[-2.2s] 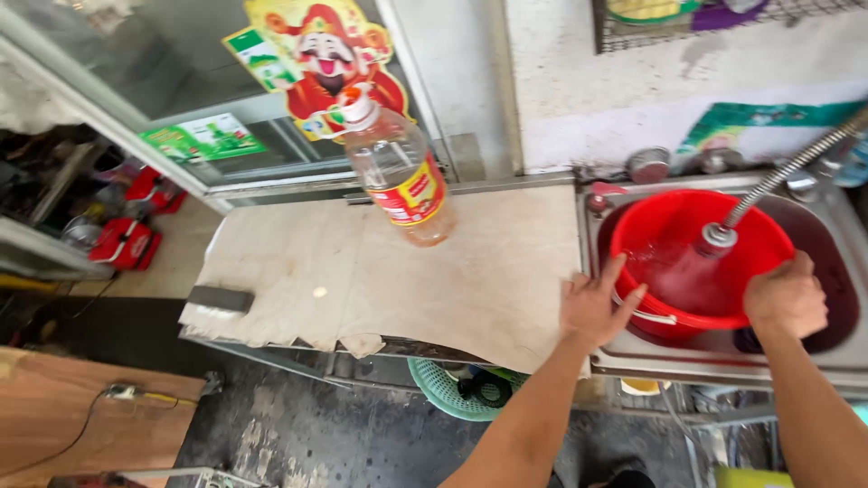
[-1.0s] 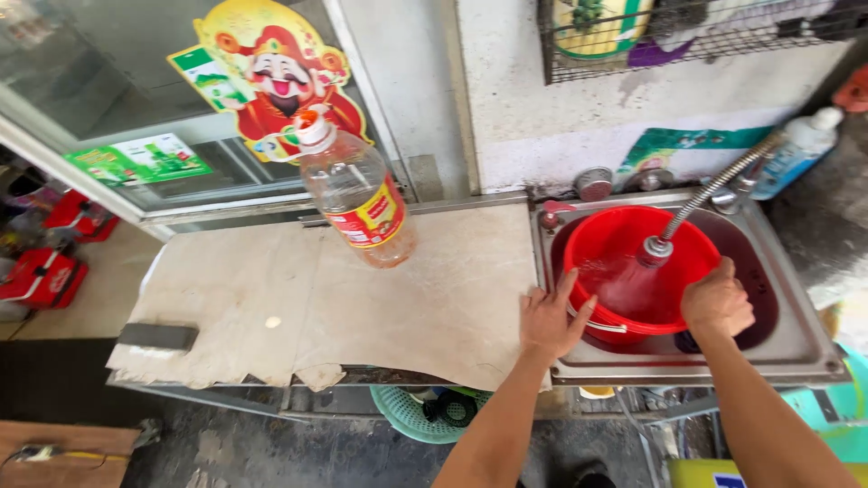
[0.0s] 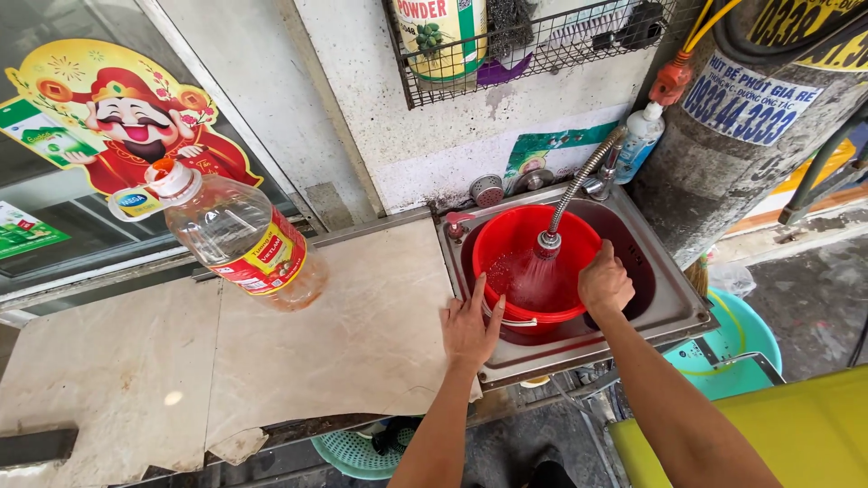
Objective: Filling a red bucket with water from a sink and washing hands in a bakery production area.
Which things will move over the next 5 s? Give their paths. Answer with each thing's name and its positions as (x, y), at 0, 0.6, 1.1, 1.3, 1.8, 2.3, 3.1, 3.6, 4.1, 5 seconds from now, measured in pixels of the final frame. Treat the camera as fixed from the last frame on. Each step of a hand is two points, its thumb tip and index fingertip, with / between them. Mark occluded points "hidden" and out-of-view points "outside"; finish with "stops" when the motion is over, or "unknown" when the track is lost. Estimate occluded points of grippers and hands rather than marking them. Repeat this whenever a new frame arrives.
left hand: (503, 302)/(480, 272) (504, 302)/(480, 272) (503, 301)/(480, 271) (502, 300)/(480, 271) (502, 303)/(480, 271) (504, 305)/(482, 274) (505, 305)/(483, 274) (505, 306)/(484, 275) (488, 296)/(470, 287) (505, 299)/(453, 292)
right hand: (596, 259)/(603, 243) (596, 258)/(601, 243) (595, 260)/(602, 242) (596, 258)/(602, 241) (599, 257)/(604, 243) (600, 256)/(605, 244) (600, 256)/(606, 244) (601, 257)/(606, 244) (600, 250)/(602, 236) (600, 240)/(599, 227)

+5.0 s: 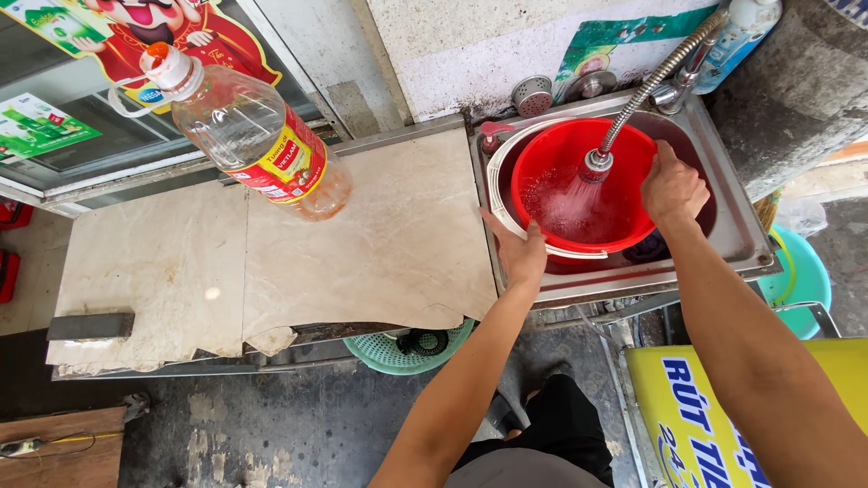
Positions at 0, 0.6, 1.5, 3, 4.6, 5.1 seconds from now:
left hand: (536, 220)/(479, 209) (514, 222)/(497, 215) (514, 221)/(493, 210) (470, 425)/(454, 444) unknown
right hand: (656, 160)/(658, 144) (651, 163)/(657, 144) (585, 167)/(602, 151) (640, 184)/(659, 143) (632, 189)/(660, 146) (632, 190)/(663, 144)

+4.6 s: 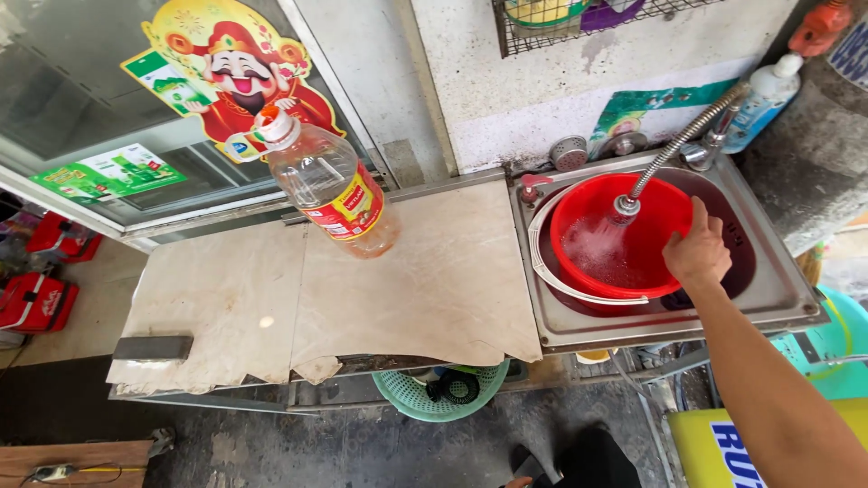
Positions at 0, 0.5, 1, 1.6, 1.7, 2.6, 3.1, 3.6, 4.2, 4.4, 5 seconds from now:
right hand: (674, 237)/(699, 197) (674, 237)/(702, 196) (676, 238)/(704, 196) (678, 237)/(705, 194) (678, 238)/(705, 195) (681, 239)/(710, 195) (668, 240)/(688, 202) (640, 240)/(652, 192) (629, 215)/(646, 202) stops

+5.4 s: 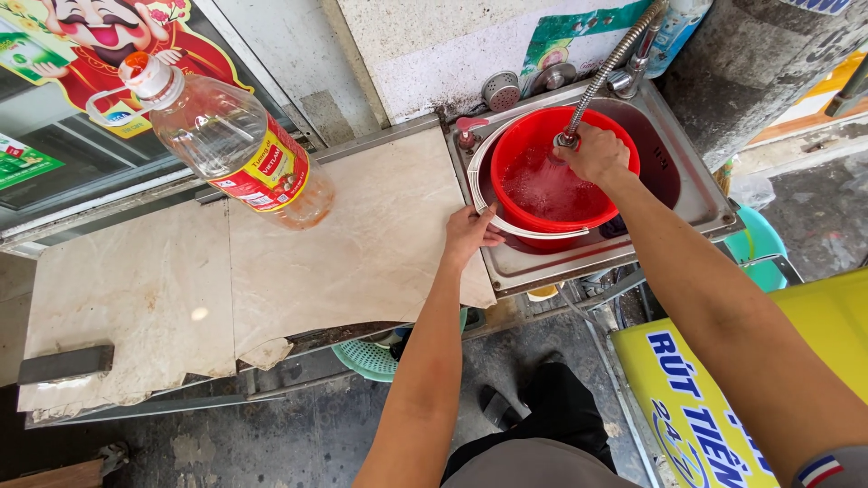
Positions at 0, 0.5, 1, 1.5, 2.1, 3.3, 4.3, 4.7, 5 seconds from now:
right hand: (553, 153)/(570, 140) (561, 159)/(569, 138) (603, 155)/(613, 128) (603, 152)/(615, 128) (602, 159)/(613, 132) (601, 159)/(611, 135) (598, 162)/(612, 133) (598, 163)/(615, 133) (601, 150)/(626, 112)

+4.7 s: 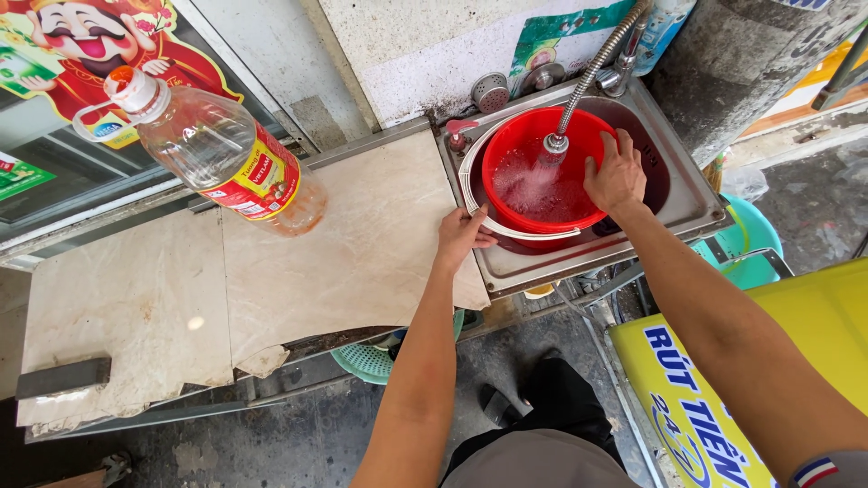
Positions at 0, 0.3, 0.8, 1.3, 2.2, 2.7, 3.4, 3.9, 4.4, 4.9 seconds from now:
right hand: (588, 161)/(605, 131) (591, 149)/(614, 110) (596, 85)/(602, 63) (598, 95)/(602, 75) (597, 100)/(596, 76) stops

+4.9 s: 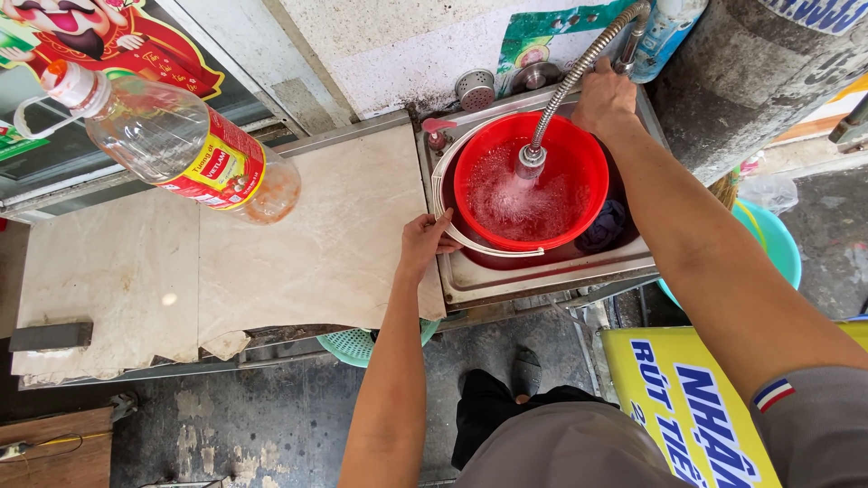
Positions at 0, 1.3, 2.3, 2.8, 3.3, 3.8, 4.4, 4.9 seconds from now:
red bucket with white handle: (530, 183) (532, 181) (533, 180) (532, 179) (527, 176) (511, 179) (508, 179) (527, 164)
flexible metal faucet hose with spray head: (571, 79) (571, 79) (571, 79) (571, 79) (601, 81) (590, 77) (587, 92) (655, 83)
left hand: (448, 210)/(449, 223) (448, 211)/(449, 224) (448, 210)/(449, 223) (449, 208)/(449, 222) (446, 200)/(445, 205) (538, 181)/(521, 160) (497, 133)/(505, 135) (550, 103)/(524, 119)
right hand: (580, 114)/(593, 85) (584, 112)/(595, 87) (588, 98)/(596, 83) (604, 94)/(606, 84) (563, 151)/(560, 150) (541, 134)/(543, 117) (563, 131)/(578, 118) (639, 136)/(645, 137)

